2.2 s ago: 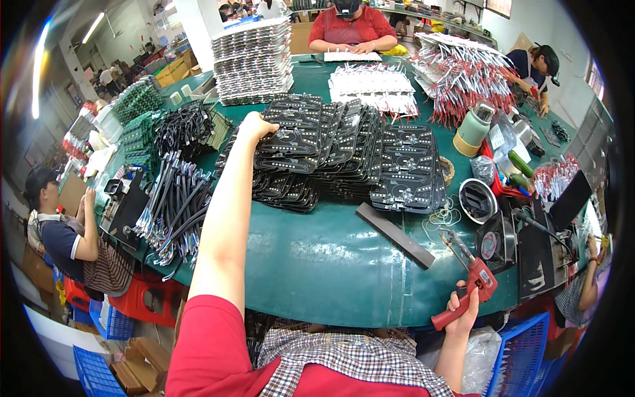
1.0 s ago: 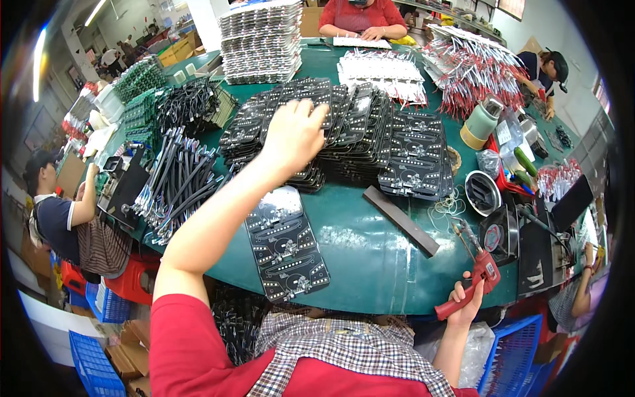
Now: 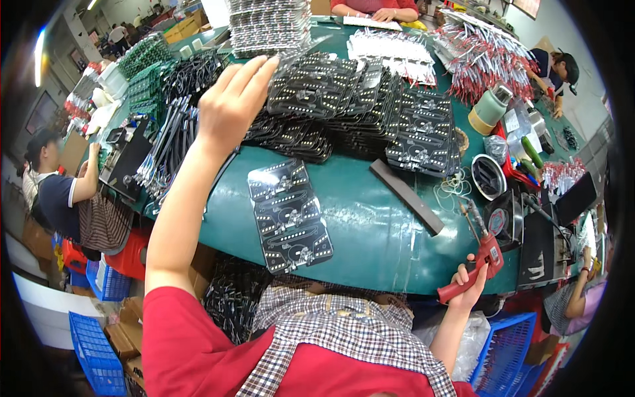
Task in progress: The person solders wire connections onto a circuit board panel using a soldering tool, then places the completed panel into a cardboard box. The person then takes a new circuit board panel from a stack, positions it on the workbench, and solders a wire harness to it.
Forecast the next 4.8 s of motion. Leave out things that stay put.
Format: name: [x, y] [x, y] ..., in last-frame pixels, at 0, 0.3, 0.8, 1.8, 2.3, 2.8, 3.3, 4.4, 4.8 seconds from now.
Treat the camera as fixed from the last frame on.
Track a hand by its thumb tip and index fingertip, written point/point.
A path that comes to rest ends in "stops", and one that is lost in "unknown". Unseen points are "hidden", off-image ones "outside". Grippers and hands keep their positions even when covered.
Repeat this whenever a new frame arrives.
black circuit board panel: [289, 215] [289, 215] [289, 215] [250, 213] [252, 220] stops
black circuit board panel: [290, 58] [278, 217] [320, 231] [303, 237] [303, 237] [303, 237] hidden [302, 224] [302, 224]
left hand: [260, 84]/[273, 63] [303, 275]/[310, 266] [304, 236]/[287, 209] [257, 242]/[237, 228] [258, 261]/[243, 241] [297, 294]/[301, 257] unknown

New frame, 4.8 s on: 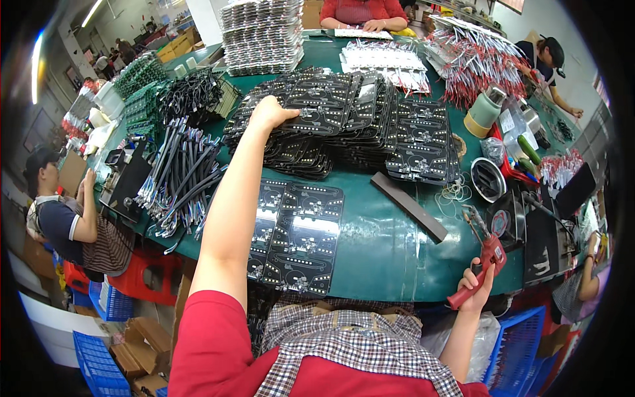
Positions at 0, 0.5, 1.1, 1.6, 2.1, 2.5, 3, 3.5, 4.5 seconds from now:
black circuit board panel: [308, 237] [308, 237] [308, 237] [308, 237] [308, 237] [290, 242] [281, 234] stops
black circuit board panel: [317, 101] [304, 171] [340, 257] [347, 247] [346, 252] [343, 250] [335, 247] stops
left hand: [295, 115]/[277, 113] [249, 148]/[254, 140] [387, 225]/[402, 223] [329, 307]/[342, 277] [348, 308]/[354, 292] [346, 307]/[351, 291] [340, 305]/[348, 293] [319, 298]/[318, 263] [278, 126]/[258, 118]

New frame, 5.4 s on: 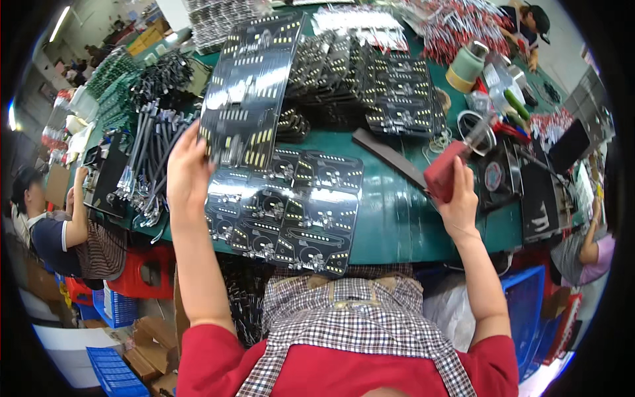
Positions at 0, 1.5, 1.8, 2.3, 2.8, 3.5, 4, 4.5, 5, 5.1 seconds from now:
red soldering gun: [446, 169] [437, 174] [440, 169] [434, 178] [442, 184] [439, 192] [427, 191] [423, 192] [428, 188] [433, 192]
black circuit board panel: [224, 203] [224, 203] [224, 203] [220, 192] [229, 190] [238, 194] stops
black circuit board panel: [263, 206] [263, 206] [263, 206] [271, 196] [282, 210] [278, 201] stops
black circuit board panel: [250, 91] [369, 221] [368, 220] [369, 223] [381, 230] [376, 229] stops
long dark metal bar: [393, 159] [393, 159] [393, 159] [393, 159] [393, 159] [393, 159] [380, 168] [376, 176] [372, 172] [373, 172]
left hand: [209, 140]/[207, 122] [355, 261]/[356, 209] [367, 271]/[371, 223] [282, 192]/[258, 161] [276, 203]/[255, 175] [337, 290]/[360, 268] unknown
right hand: [437, 191]/[454, 156] [436, 195]/[445, 160] [436, 192]/[447, 157] [439, 198]/[440, 166] [446, 206]/[447, 172] [442, 215]/[443, 181] [434, 209]/[426, 182] [431, 210]/[420, 182] [427, 209]/[429, 176] [425, 213]/[438, 177]

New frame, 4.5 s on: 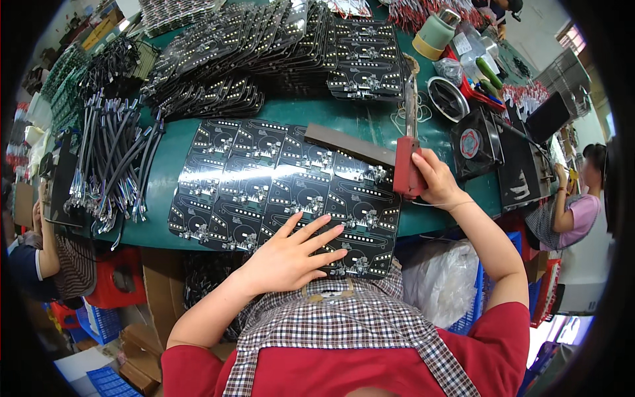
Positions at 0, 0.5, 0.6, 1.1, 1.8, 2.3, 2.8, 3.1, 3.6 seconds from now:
red soldering gun: [408, 164] [415, 160] [421, 164] [450, 230] hidden [506, 107] [460, 110] [370, 124] [285, 204]
black sleeved wire harnesses: hidden hidden hidden hidden [135, 169] [139, 151] [113, 174] [135, 234] [168, 284]
left hand: [324, 274]/[344, 253] [308, 279]/[317, 223] [319, 282]/[333, 239] [325, 267]/[341, 257] [285, 230]/[285, 214] [164, 122]/[159, 118] [138, 118]/[138, 108] [177, 225]/[171, 213] [200, 253]/[192, 243]
right hand: [416, 182]/[406, 153] [412, 181]/[419, 148] [410, 186]/[428, 148] [425, 240]/[462, 224] unknown

